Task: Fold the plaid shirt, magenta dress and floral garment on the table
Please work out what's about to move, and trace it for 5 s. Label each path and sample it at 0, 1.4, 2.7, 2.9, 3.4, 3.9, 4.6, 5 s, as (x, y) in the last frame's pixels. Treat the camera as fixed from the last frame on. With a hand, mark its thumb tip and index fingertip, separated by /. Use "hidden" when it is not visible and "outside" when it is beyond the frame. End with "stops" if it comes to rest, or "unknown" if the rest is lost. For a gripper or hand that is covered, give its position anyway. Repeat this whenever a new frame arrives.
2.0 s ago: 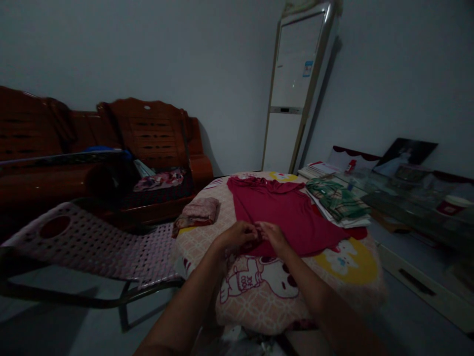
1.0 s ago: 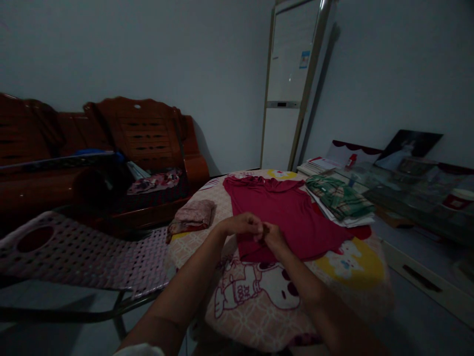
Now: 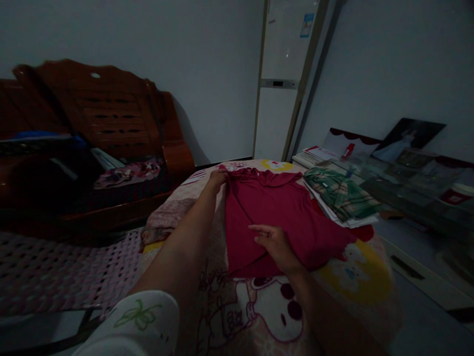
magenta dress: (276, 220) (281, 219) (282, 218) (282, 219) (271, 219) (264, 220) (256, 219) (253, 214)
left hand: (231, 176)/(232, 173) (263, 194)/(261, 184) (245, 189)/(247, 186) (245, 190)/(247, 185) (230, 190)/(233, 181) (220, 192)/(223, 185) (252, 216)/(250, 208) (286, 243)/(293, 234)
right hand: (256, 240)/(248, 228) (273, 258)/(265, 232) (247, 252)/(244, 254) (248, 251)/(243, 253) (224, 260)/(215, 259) (212, 264)/(207, 262) (325, 231)/(326, 231) (332, 229)/(330, 225)

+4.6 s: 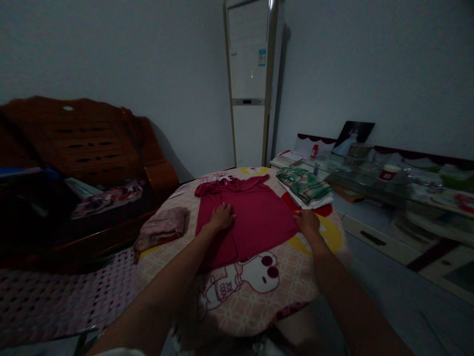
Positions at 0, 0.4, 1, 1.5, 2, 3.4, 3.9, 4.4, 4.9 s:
left hand: (236, 214)/(234, 209) (266, 230)/(271, 222) (276, 249)/(275, 247) (277, 241)/(278, 244) (272, 239)/(284, 236) (271, 241)/(287, 234) (273, 245)/(289, 240) (268, 229)/(272, 217) (270, 232)/(274, 218)
right hand: (297, 216)/(299, 216) (301, 213)/(300, 211) (300, 218)/(300, 215) (306, 212)/(304, 212) (303, 212)/(302, 214) (309, 226)/(305, 220) (316, 222)/(311, 217) (273, 200)/(270, 198) (262, 184)/(259, 186)

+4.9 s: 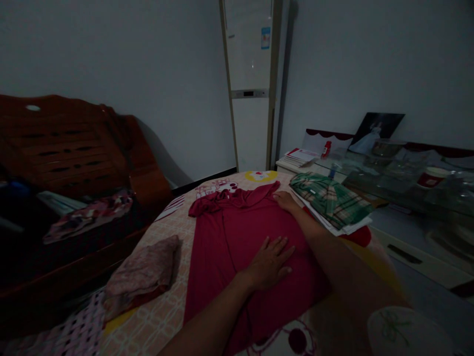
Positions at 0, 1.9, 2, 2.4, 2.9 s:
right hand: (274, 196)/(269, 197) (254, 185)/(250, 176) (257, 189)/(252, 178) (248, 192)/(247, 187) (247, 186)/(246, 184)

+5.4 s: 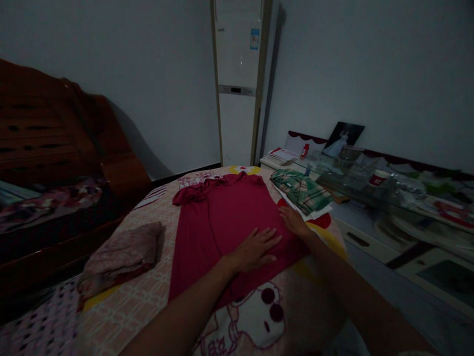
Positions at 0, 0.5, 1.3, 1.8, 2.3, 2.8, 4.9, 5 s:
magenta dress: (230, 223) (230, 223) (230, 224) (232, 229) (234, 227) (234, 228) (228, 237) (228, 237)
left hand: (277, 260)/(282, 237) (280, 269)/(286, 247) (276, 259)/(281, 240) (279, 263)/(283, 241) (273, 246)/(276, 232) (273, 209)/(274, 206) (223, 204)/(223, 206) (227, 211)/(228, 212)

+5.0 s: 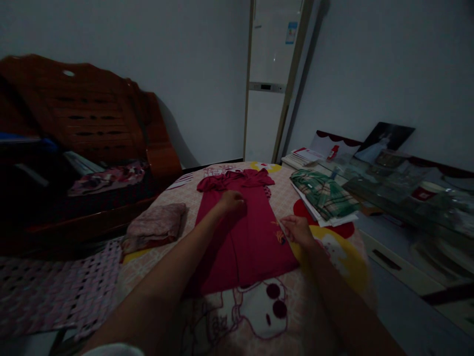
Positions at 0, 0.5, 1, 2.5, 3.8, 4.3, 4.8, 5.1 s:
left hand: (243, 203)/(244, 204) (268, 265)/(268, 265) (256, 268)/(267, 268) (262, 261)/(258, 260) (225, 187)/(225, 187) (234, 199)/(234, 190) (234, 243)/(239, 243) (237, 283)/(247, 256)
right hand: (282, 222)/(281, 223) (283, 236)/(285, 237) (293, 269)/(289, 254) (300, 255)/(291, 258) (237, 256)/(236, 258) (232, 264)/(232, 260) (260, 262)/(252, 252) (261, 281)/(249, 262)

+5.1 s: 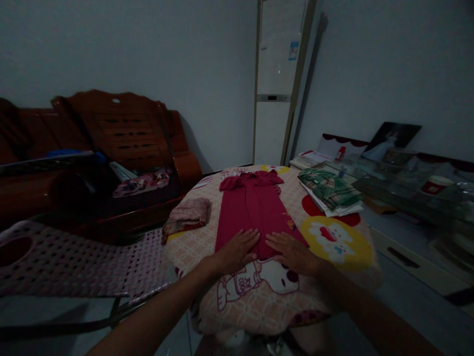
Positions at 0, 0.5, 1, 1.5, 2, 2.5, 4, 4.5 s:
magenta dress: (253, 211) (253, 211) (254, 214) (251, 199) (250, 193) (252, 196) (261, 225) (261, 226)
left hand: (256, 258)/(262, 238) (247, 274)/(261, 252) (245, 258)/(258, 249) (236, 215)/(248, 219) (239, 216)/(244, 210) (238, 217)/(246, 219) (236, 193)/(239, 191) (227, 189)/(229, 188)
right hand: (275, 259)/(264, 243) (285, 259)/(266, 250) (281, 250)/(267, 244) (272, 211)/(266, 213) (273, 210)/(265, 206) (282, 213)/(280, 218) (271, 193)/(269, 193) (274, 193)/(269, 193)

